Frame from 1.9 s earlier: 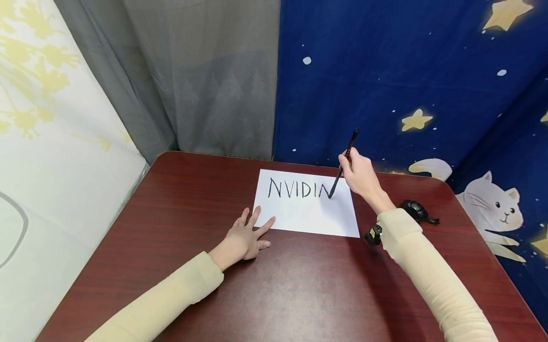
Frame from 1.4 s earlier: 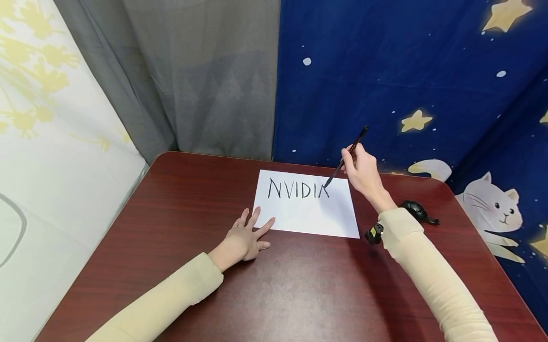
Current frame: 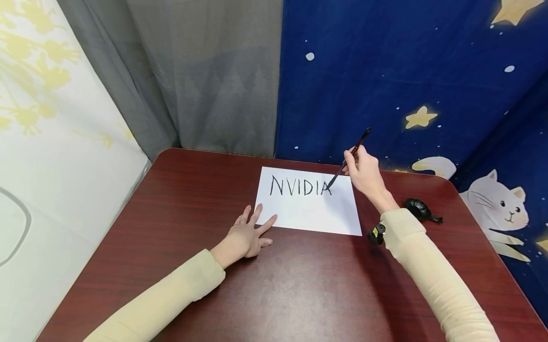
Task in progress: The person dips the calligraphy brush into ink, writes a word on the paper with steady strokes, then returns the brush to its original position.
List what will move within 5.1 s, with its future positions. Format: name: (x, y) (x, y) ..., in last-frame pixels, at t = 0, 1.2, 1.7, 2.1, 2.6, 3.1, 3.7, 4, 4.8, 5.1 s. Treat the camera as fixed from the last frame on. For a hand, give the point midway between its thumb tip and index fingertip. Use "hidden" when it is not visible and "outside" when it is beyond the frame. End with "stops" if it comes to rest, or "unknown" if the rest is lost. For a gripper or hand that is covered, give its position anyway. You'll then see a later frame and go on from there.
dark calligraphy brush: (349, 158) (355, 156) (359, 151) (367, 146) (377, 142) (392, 137) (410, 135) (419, 134) (443, 137) (448, 139)
right hand: (341, 153) (348, 150) (353, 145) (362, 139) (373, 134) (385, 133) (405, 130) (413, 129) (437, 130) (443, 131)

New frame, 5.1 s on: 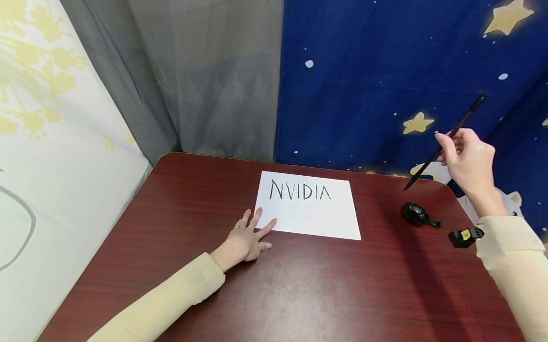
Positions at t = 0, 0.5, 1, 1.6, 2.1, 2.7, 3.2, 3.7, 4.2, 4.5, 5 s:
dark calligraphy brush: (444, 143) (450, 145) (455, 151) (451, 164) (452, 176) (450, 188) (445, 195) (443, 203) (438, 210) (439, 216) (438, 221)
right hand: (439, 136) (446, 139) (450, 145) (446, 157) (444, 167) (443, 175) (436, 183) (433, 192) (430, 200) (430, 205) (427, 209)

